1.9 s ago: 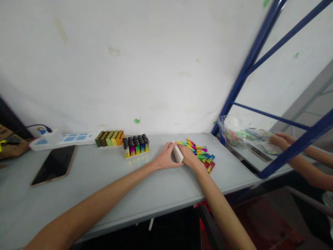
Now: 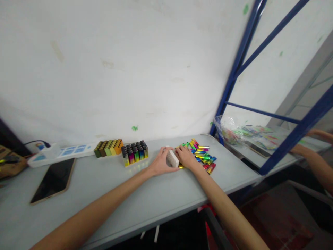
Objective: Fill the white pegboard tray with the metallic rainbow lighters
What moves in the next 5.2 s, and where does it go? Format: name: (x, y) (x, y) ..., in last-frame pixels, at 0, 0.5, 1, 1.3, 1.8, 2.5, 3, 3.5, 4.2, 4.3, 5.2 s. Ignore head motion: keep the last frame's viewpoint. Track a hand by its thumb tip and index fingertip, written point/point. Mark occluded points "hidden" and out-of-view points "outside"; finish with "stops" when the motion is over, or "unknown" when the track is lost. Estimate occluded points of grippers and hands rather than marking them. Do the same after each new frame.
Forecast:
white pegboard tray: (173, 159) (168, 163) (169, 162) (159, 165) (159, 170) (158, 150) (153, 149) stops
white pegboard tray: (136, 163) (136, 163) (136, 163) (136, 163) (136, 163) (136, 163) (136, 164) (136, 164) (142, 178) (146, 176) (164, 166)
batch of black-topped rainbow lighters: (135, 153) (135, 153) (135, 153) (135, 153) (135, 153) (135, 153) (135, 153) (136, 154) (142, 167) (145, 165) (163, 156)
left hand: (178, 169)/(175, 150) (175, 175)/(170, 157) (174, 172)/(171, 154) (165, 174)/(159, 160) (167, 182)/(167, 167) (166, 158)/(160, 149) (135, 166)/(127, 144) (133, 165)/(126, 144) (136, 180)/(133, 150) (141, 177)/(135, 147) (160, 165)/(159, 144)
right hand: (177, 154)/(176, 153) (176, 149)/(177, 151) (174, 156)/(173, 152) (171, 156)/(171, 153) (175, 155)/(172, 153) (178, 148)/(177, 151) (156, 161)/(153, 154) (155, 160)/(152, 154) (148, 160)/(145, 150) (145, 165)/(142, 151) (156, 156)/(158, 145)

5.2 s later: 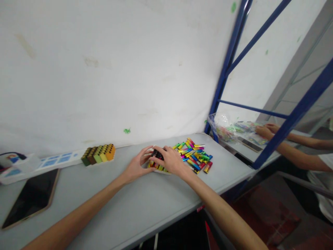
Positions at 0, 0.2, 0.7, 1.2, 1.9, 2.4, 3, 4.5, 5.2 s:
white pegboard tray: (160, 171) (160, 172) (161, 168) (164, 166) (172, 160) (176, 158) stops
batch of black-topped rainbow lighters: (158, 160) (160, 161) (163, 158) (167, 155) (177, 155) (182, 154) (183, 155) (185, 155) (187, 156)
left hand: (156, 169)/(153, 147) (154, 165)/(151, 147) (145, 160)/(147, 156) (165, 177)/(161, 147) (179, 169)/(172, 141) (182, 168)/(179, 143) (182, 168)/(178, 145) stops
right hand: (151, 160)/(153, 148) (152, 159)/(154, 148) (159, 154)/(161, 145) (162, 148)/(165, 142) (174, 141)/(174, 141) (180, 141)/(182, 147) (181, 143)/(180, 145) (184, 142)/(185, 145) (191, 143)/(191, 145)

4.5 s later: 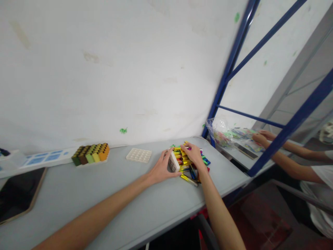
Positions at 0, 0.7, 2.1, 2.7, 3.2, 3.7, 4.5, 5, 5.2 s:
white pegboard tray: (174, 161) (173, 162) (173, 162) (171, 161) (170, 159) (167, 160) (161, 162) (148, 173) (149, 174)
left hand: (181, 174)/(174, 147) (180, 174)/(174, 149) (179, 173)/(173, 147) (177, 170)/(172, 148) (176, 168)/(171, 147) (173, 170)/(168, 148) (167, 174)/(164, 154) (157, 188)/(151, 168) (157, 187)/(152, 166)
right hand: (182, 146)/(182, 148) (189, 147)/(188, 149) (178, 150)/(176, 154) (179, 147)/(178, 152) (169, 153)/(166, 151) (166, 154)/(164, 155) (167, 156)/(165, 156) (166, 156)/(164, 154) (158, 163)/(155, 158)

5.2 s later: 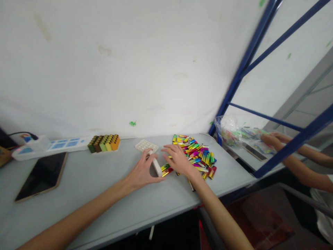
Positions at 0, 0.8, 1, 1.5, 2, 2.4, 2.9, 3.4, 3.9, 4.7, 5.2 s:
white pegboard tray: (146, 146) (146, 146) (142, 147) (142, 153) (133, 154) (139, 156) (141, 156) (137, 167) stops
white pegboard tray: (156, 165) (133, 173) (133, 173) (129, 155) (134, 161) (138, 165) hidden hidden hidden hidden hidden
magenta and gold metallic lighter: hidden hidden hidden hidden hidden hidden hidden hidden (172, 144) (131, 146) (136, 144)
left hand: (163, 177)/(159, 158) (138, 186)/(131, 167) (133, 189)/(130, 168) (127, 158)/(130, 160) (133, 162)/(134, 149) (139, 169)/(142, 151) (140, 169)/(142, 152) (139, 175)/(142, 157) (140, 178)/(144, 160) (145, 179)/(144, 162) (145, 180)/(147, 162)
right hand: (165, 155)/(162, 150) (156, 156)/(156, 151) (144, 155)/(147, 145) (149, 164)/(147, 146) (138, 168)/(135, 149) (141, 171)/(139, 147) (151, 148)/(149, 140) (173, 150)/(173, 150) (170, 146)/(169, 145) (130, 149)/(129, 145) (135, 147)/(133, 140)

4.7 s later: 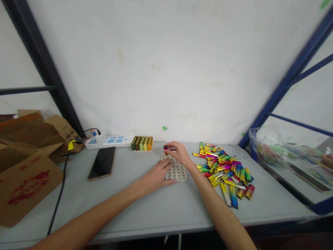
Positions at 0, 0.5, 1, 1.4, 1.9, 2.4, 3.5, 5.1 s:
right hand: (165, 151)/(164, 147) (167, 150)/(166, 143) (164, 150)/(163, 147) (162, 151)/(160, 149) (163, 153)/(163, 152) (201, 157)/(200, 156) (171, 153)/(169, 149) (199, 153)/(198, 153)

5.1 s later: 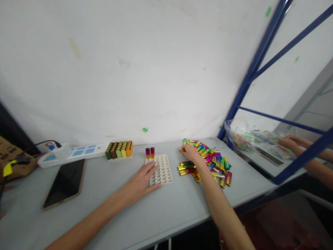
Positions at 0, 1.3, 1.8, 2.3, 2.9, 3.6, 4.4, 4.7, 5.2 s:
green and gold metallic lighter: hidden hidden hidden hidden hidden (181, 148) (163, 148) (163, 149) (163, 151)
right hand: (183, 151)/(182, 151) (157, 153)/(160, 155) (160, 152)/(158, 147) (156, 156)/(155, 151) (183, 139)/(185, 137) (179, 152)/(179, 148) (162, 150)/(162, 147) (161, 151)/(162, 147) (161, 155)/(160, 150)

